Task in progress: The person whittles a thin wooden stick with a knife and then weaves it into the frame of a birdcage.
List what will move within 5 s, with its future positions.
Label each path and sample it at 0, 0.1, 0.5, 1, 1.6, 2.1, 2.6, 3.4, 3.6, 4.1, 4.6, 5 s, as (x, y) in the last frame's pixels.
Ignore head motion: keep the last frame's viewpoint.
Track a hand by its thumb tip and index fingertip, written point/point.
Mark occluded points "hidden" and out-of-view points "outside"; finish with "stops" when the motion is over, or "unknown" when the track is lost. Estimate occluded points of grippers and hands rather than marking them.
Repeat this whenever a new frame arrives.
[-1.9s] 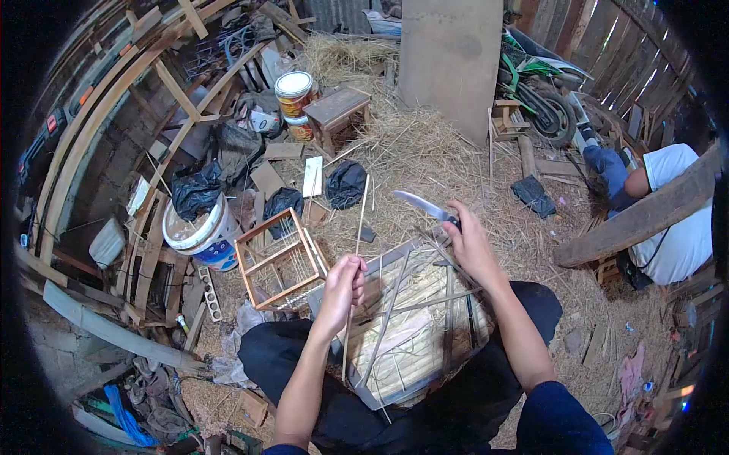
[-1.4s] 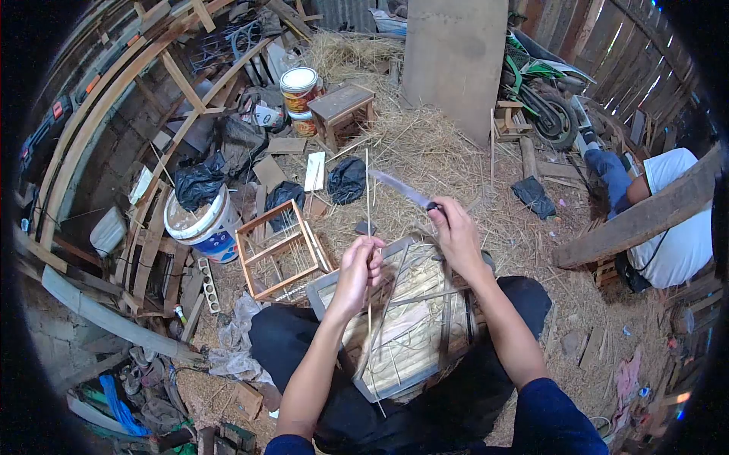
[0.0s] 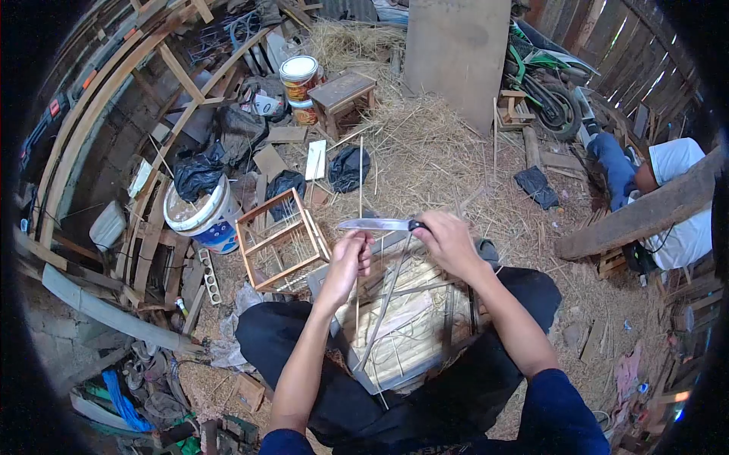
knife with black handle: (391, 225) (381, 230) (370, 241) (475, 158) (374, 242) (383, 247) (474, 170) (400, 241) (405, 248) (468, 174) (418, 216) (374, 249)
thin wooden stick: (360, 237) (365, 247) (378, 244) (393, 284) (381, 253) (383, 260) (391, 265) (403, 245) (407, 251) (405, 287) (366, 254) (384, 251)
left hand: (362, 232)/(371, 245) (366, 235)/(375, 247) (379, 240)/(383, 253) (389, 271)/(388, 285) (382, 245)/(387, 265) (386, 253)/(387, 261) (390, 267)/(389, 275) (407, 244)/(404, 258) (413, 255)/(408, 256) (413, 281)/(409, 294) (367, 242)/(371, 264) (382, 246)/(389, 269)
right hand: (415, 232)/(423, 226) (406, 237)/(413, 229) (394, 244)/(403, 237) (486, 177)/(487, 182) (396, 247)/(406, 239) (402, 249)/(412, 241) (485, 182)/(486, 189) (414, 247)/(426, 233) (419, 253)/(431, 236) (479, 186)/(487, 192) (429, 223)/(445, 220) (388, 255)/(401, 240)

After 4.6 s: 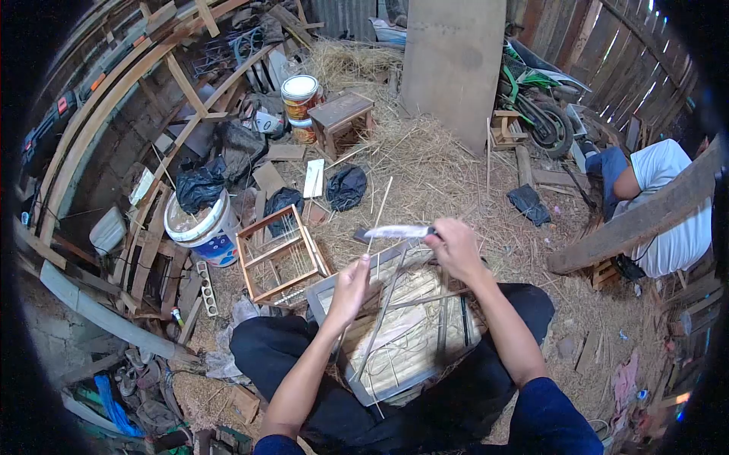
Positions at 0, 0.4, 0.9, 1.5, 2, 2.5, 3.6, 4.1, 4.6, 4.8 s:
knife with black handle: (412, 232) (371, 262) (403, 240) (448, 208) (381, 253) (387, 250) (445, 190) (439, 220) (387, 255) (388, 261)
thin wooden stick: (363, 267) (380, 265) (379, 263) (361, 267) (377, 265) (389, 269) (387, 295) (361, 268) (382, 273) (382, 279)
left hand: (364, 256)/(368, 276) (379, 260)/(385, 282) (379, 255)/(379, 280) (358, 251)/(369, 274) (378, 252)/(385, 259) (391, 255)/(395, 263) (403, 284)/(391, 307) (361, 252)/(370, 267) (382, 254)/(389, 269) (385, 263)/(389, 278)
right hand: (423, 238)/(438, 236) (385, 267)/(396, 254) (414, 241)/(427, 237) (455, 217)/(471, 222) (391, 259)/(410, 245) (401, 255)/(420, 239) (458, 203)/(465, 209) (447, 229)/(459, 228) (397, 262)/(410, 251) (402, 263)/(414, 250)

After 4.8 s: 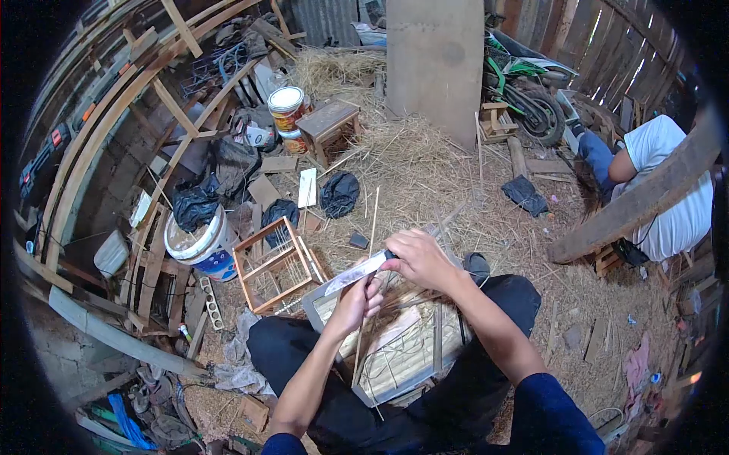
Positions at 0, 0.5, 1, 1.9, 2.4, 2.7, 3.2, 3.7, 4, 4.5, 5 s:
knife with black handle: (369, 266) (413, 218) (376, 250) (449, 172) (402, 229) (367, 258) (371, 263) (427, 211) (393, 248) (363, 263) (432, 180)
thin wooden stick: (367, 284) (330, 280) (338, 280) (374, 301) (332, 282) (346, 282) (366, 277) (346, 285) (345, 290) (358, 285) (375, 306)
left hand: (369, 268)/(373, 283) (328, 259)/(340, 273) (343, 267)/(352, 269) (384, 293)/(392, 302) (333, 269)/(331, 244) (353, 271)/(349, 244) (373, 275)/(370, 247) (349, 269)/(350, 248) (349, 274)/(353, 258) (363, 271)/(364, 246) (392, 299)/(403, 276)
right hand: (382, 267)/(395, 254) (428, 225)/(442, 228) (388, 256)/(402, 248) (455, 189)/(462, 197) (411, 237)/(429, 235) (376, 265)/(393, 253) (379, 268)/(394, 247) (439, 214)/(449, 219) (402, 255)/(419, 245) (371, 271)/(389, 254) (442, 194)/(449, 201)

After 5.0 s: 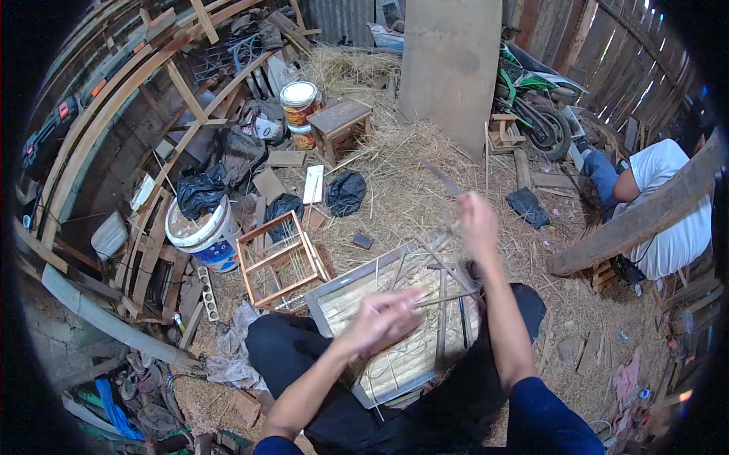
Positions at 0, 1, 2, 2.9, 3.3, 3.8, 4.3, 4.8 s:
knife with black handle: (450, 184) (390, 268) (409, 249) (404, 248) (381, 267) (457, 183) (410, 249) (378, 276)
thin wooden stick: (390, 305) (384, 283) (374, 280) (359, 287) (368, 293) (391, 311) (353, 295) (371, 298)
left hand: (408, 299)/(418, 276) (393, 278)/(391, 256) (386, 263)/(388, 243) (364, 267)/(371, 266) (382, 272)/(387, 270) (408, 305)/(412, 304) (355, 279)/(365, 287) (384, 283)/(385, 290)
right hand: (460, 199)/(464, 207) (397, 276)/(412, 257) (411, 256)/(433, 247) (417, 255)/(420, 244) (390, 272)/(400, 258) (466, 198)/(469, 206) (416, 256)/(431, 249) (386, 284)/(402, 265)

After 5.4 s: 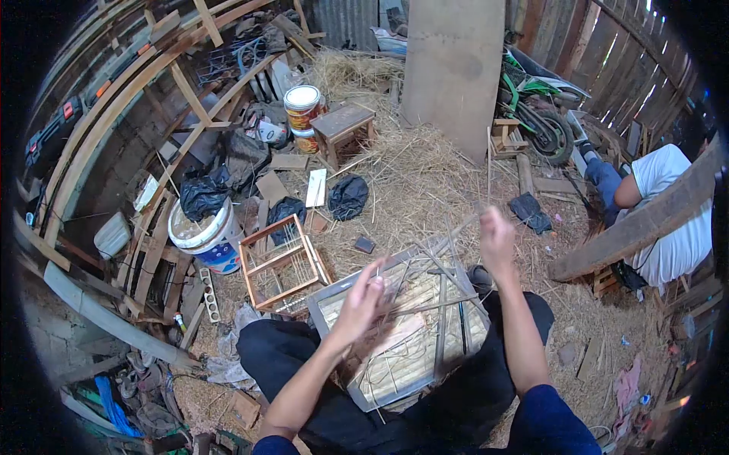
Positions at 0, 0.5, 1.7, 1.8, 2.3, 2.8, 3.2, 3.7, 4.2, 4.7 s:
knife with black handle: (483, 208) (396, 278) (407, 261) (396, 273) (385, 285) (476, 202) (402, 273) (376, 278) (385, 279) (402, 274)
thin wooden stick: (370, 298) (368, 312) (363, 312) (367, 314) (378, 308) (388, 315) (363, 309) (371, 308) (369, 318) (358, 311)
left hand: (383, 281)/(388, 263) (378, 285)/(378, 257) (369, 291)/(374, 275) (375, 291)/(378, 275) (385, 290)/(390, 270) (400, 301)/(409, 284) (368, 278)/(371, 258) (376, 277)/(377, 254) (373, 288)/(378, 271) (361, 280)/(364, 263)
right hand: (482, 214)/(483, 221) (403, 283)/(419, 272) (415, 267)/(433, 259) (401, 281)/(419, 270) (393, 291)/(401, 270) (479, 208)/(487, 217) (410, 280)/(427, 266) (386, 284)/(402, 269) (392, 283)/(401, 268) (411, 280)/(427, 268)

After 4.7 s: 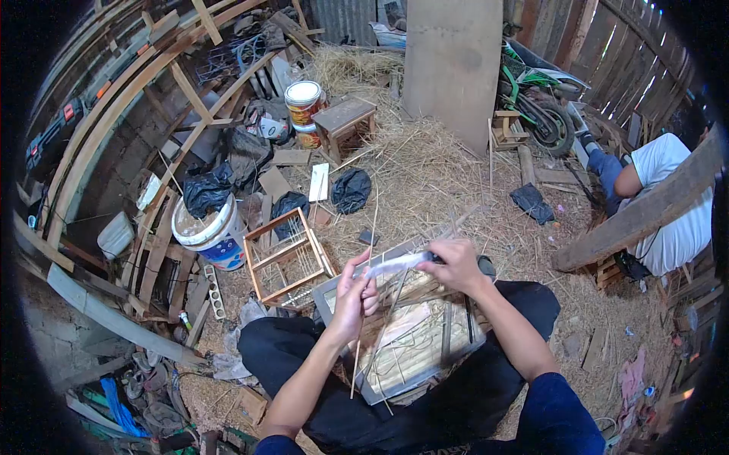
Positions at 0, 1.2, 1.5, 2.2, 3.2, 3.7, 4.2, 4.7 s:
knife with black handle: (408, 262) (423, 209) (402, 256) (405, 277) (381, 265) (444, 203) (398, 275) (385, 267)
thin wooden stick: (364, 299) (385, 315) (363, 303) (395, 307) (374, 297) (405, 306) (378, 306) (376, 296)
left hand: (367, 268)/(370, 252) (393, 293)/(402, 279) (370, 269)/(373, 251) (402, 272)/(408, 255) (379, 268)/(375, 238) (417, 292)/(431, 276) (388, 280)/(387, 252) (388, 273)/(385, 248)
right hand: (417, 268)/(432, 256) (430, 217)/(439, 222) (412, 262)/(423, 253) (413, 281)/(424, 266) (390, 271)/(404, 259) (448, 213)/(455, 216) (409, 279)/(420, 266) (394, 273)/(409, 258)

